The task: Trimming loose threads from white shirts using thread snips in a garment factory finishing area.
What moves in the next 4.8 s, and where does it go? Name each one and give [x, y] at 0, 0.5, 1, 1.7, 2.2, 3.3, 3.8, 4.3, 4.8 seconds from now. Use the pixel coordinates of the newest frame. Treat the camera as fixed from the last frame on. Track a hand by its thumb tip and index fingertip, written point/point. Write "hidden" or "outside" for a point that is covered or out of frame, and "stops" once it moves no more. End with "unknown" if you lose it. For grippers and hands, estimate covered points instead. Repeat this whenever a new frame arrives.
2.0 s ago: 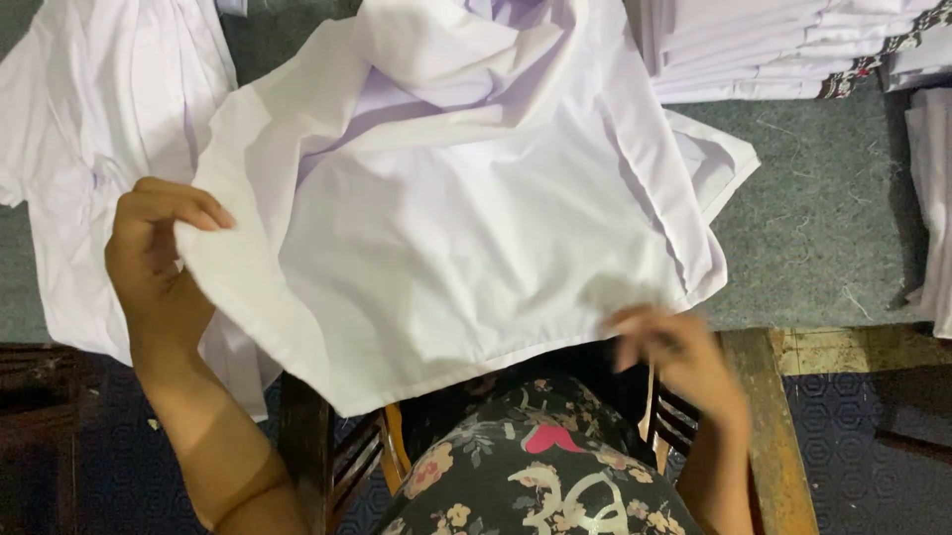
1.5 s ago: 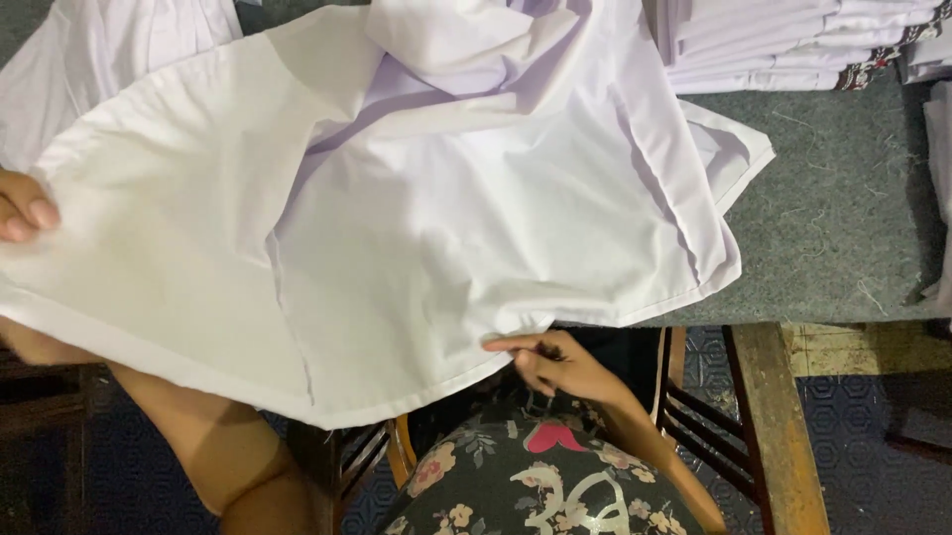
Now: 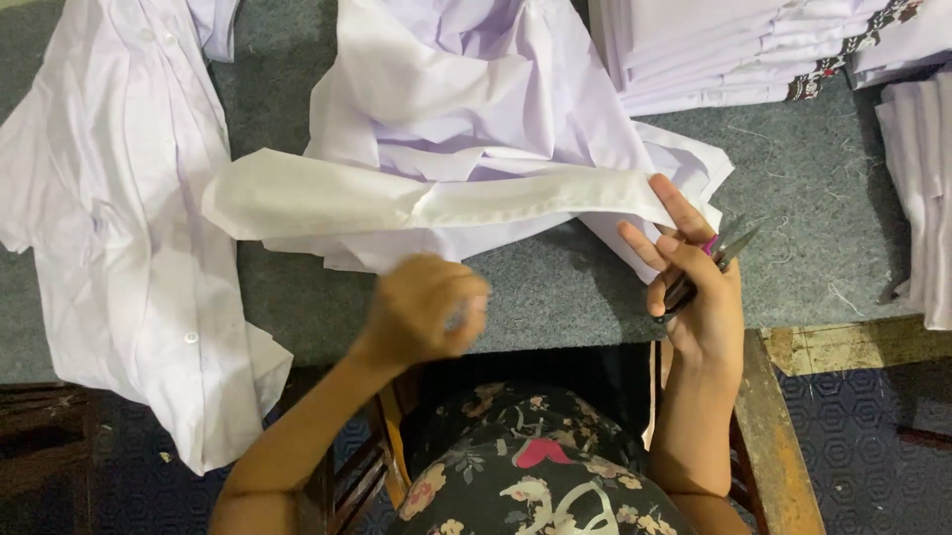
white shirt: [476, 134] [483, 131] [478, 138] [491, 155] [489, 155] [499, 166] [498, 169] [498, 175] [494, 183]
black and pink thread snips: [705, 269] [699, 266] [693, 284] [665, 321] [644, 350] [636, 338] [624, 333] [616, 329] [615, 331]
left hand: [480, 288]/[471, 286] [488, 247]/[506, 255] [508, 317]/[525, 299] [602, 319]/[594, 298] [584, 316]/[588, 280] [579, 325]/[574, 296] [592, 323]/[579, 290] [589, 321]/[579, 287] [571, 337]/[559, 281]
right hand: [664, 246]/[658, 193] [659, 244]/[655, 178] [650, 259]/[643, 212] [597, 316]/[600, 292] [597, 305]/[588, 304] [621, 347]/[631, 310] [607, 344]/[619, 311] [613, 337]/[619, 308] [615, 336]/[615, 315]

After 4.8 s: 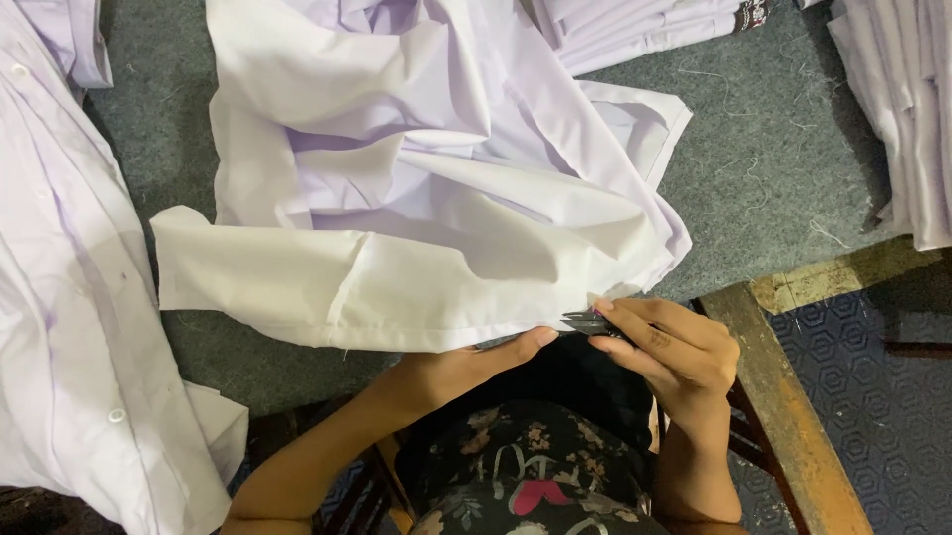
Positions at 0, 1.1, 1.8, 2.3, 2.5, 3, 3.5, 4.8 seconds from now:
white shirt: [425, 175] [423, 180] [419, 183] [432, 166] [440, 157] [429, 169] [434, 177] [438, 174]
black and pink thread snips: [595, 322] [664, 339] [659, 398] [743, 316] [758, 325] [766, 370] [604, 398] [648, 363]
left hand: [546, 339]/[523, 275] [537, 354]/[551, 317] [552, 348]/[548, 306] [463, 302]/[521, 341] [414, 261]/[511, 273] [487, 321]/[469, 352] [524, 353]/[542, 337] [536, 341]/[535, 342]
right hand: [596, 327]/[592, 304] [601, 386]/[644, 288] [599, 390]/[608, 383] [714, 286]/[714, 267] [728, 305]/[731, 268] [726, 319]/[751, 308] [583, 341]/[570, 330] [633, 390]/[621, 322]

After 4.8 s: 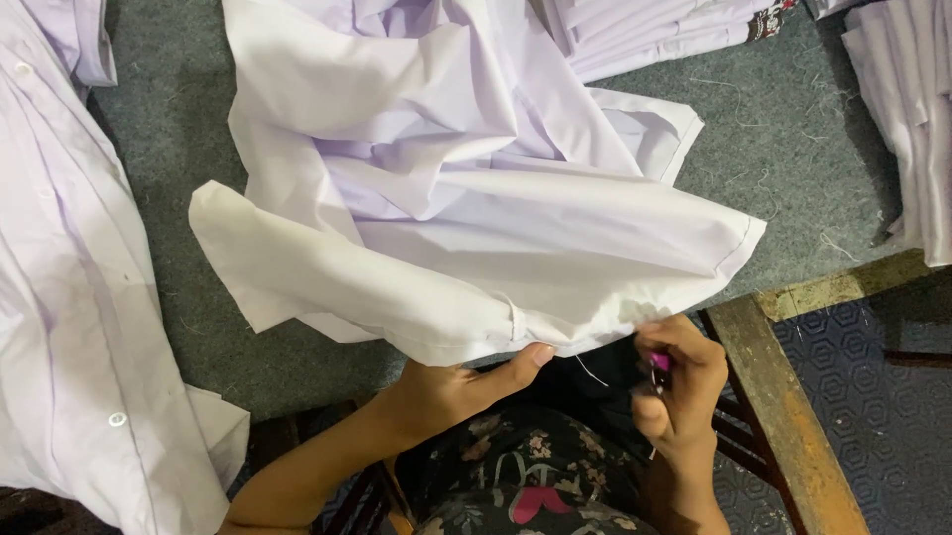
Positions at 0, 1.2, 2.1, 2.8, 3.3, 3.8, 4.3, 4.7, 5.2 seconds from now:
black and pink thread snips: [657, 374] [610, 356] [614, 353] [618, 356] [597, 377] [633, 400] [636, 427] [635, 408] [633, 404]
left hand: [547, 353]/[546, 354] [554, 367]/[551, 372] [556, 366]/[548, 366] [558, 371]/[555, 365] [549, 358]/[557, 353] [538, 341]/[574, 343] [544, 347]/[570, 358] [554, 366]/[574, 337] [557, 376]/[573, 347]
right hand: [643, 403]/[630, 332] [597, 381]/[618, 337] [603, 369]/[629, 345] [604, 374]/[622, 344] [594, 392]/[615, 371] [587, 359]/[601, 318] [601, 359]/[604, 358] [602, 354]/[611, 344] [614, 348]/[612, 345]

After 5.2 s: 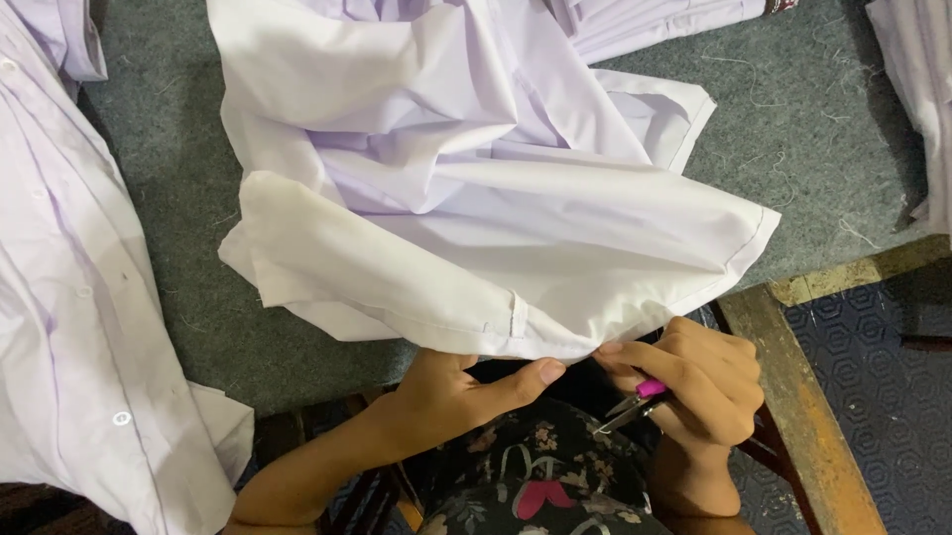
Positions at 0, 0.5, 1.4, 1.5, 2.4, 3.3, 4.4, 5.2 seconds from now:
black and pink thread snips: [637, 406] [621, 387] [582, 338] [600, 330] [584, 358] [588, 357] [646, 378] [627, 380]
left hand: [556, 377]/[573, 347] [549, 372]/[552, 347] [481, 323]/[459, 345] [486, 323]/[441, 389] [520, 370]/[436, 405] [531, 380]/[493, 398] [517, 374]/[520, 360] [530, 479]/[528, 412]
right hand: [617, 347]/[615, 344] [591, 414]/[616, 357] [576, 380]/[610, 311] [591, 363]/[631, 300] [585, 384]/[599, 325] [587, 378]/[608, 334] [626, 353]/[609, 333] [594, 365]/[580, 345]

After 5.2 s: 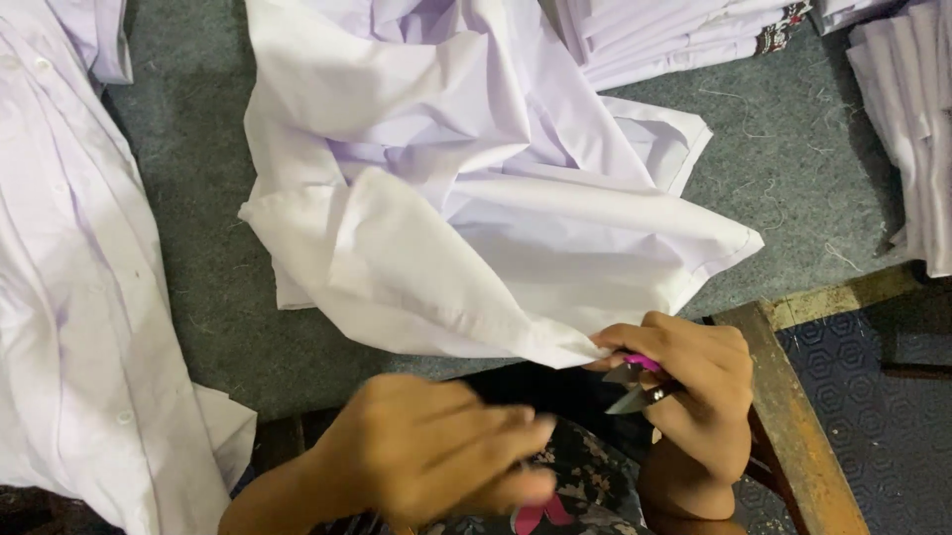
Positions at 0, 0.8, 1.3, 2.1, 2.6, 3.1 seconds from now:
black and pink thread snips: [640, 382] [592, 411] [600, 376] [599, 362] [599, 363] [590, 365]
left hand: [553, 470]/[551, 407] [533, 383]/[529, 358] [513, 359]/[504, 347] [503, 369]/[510, 358] stops
right hand: [609, 367]/[595, 349] [581, 378]/[551, 352] [588, 405]/[594, 343] [575, 385]/[597, 360] [578, 391]/[593, 354] [574, 395]/[588, 362]

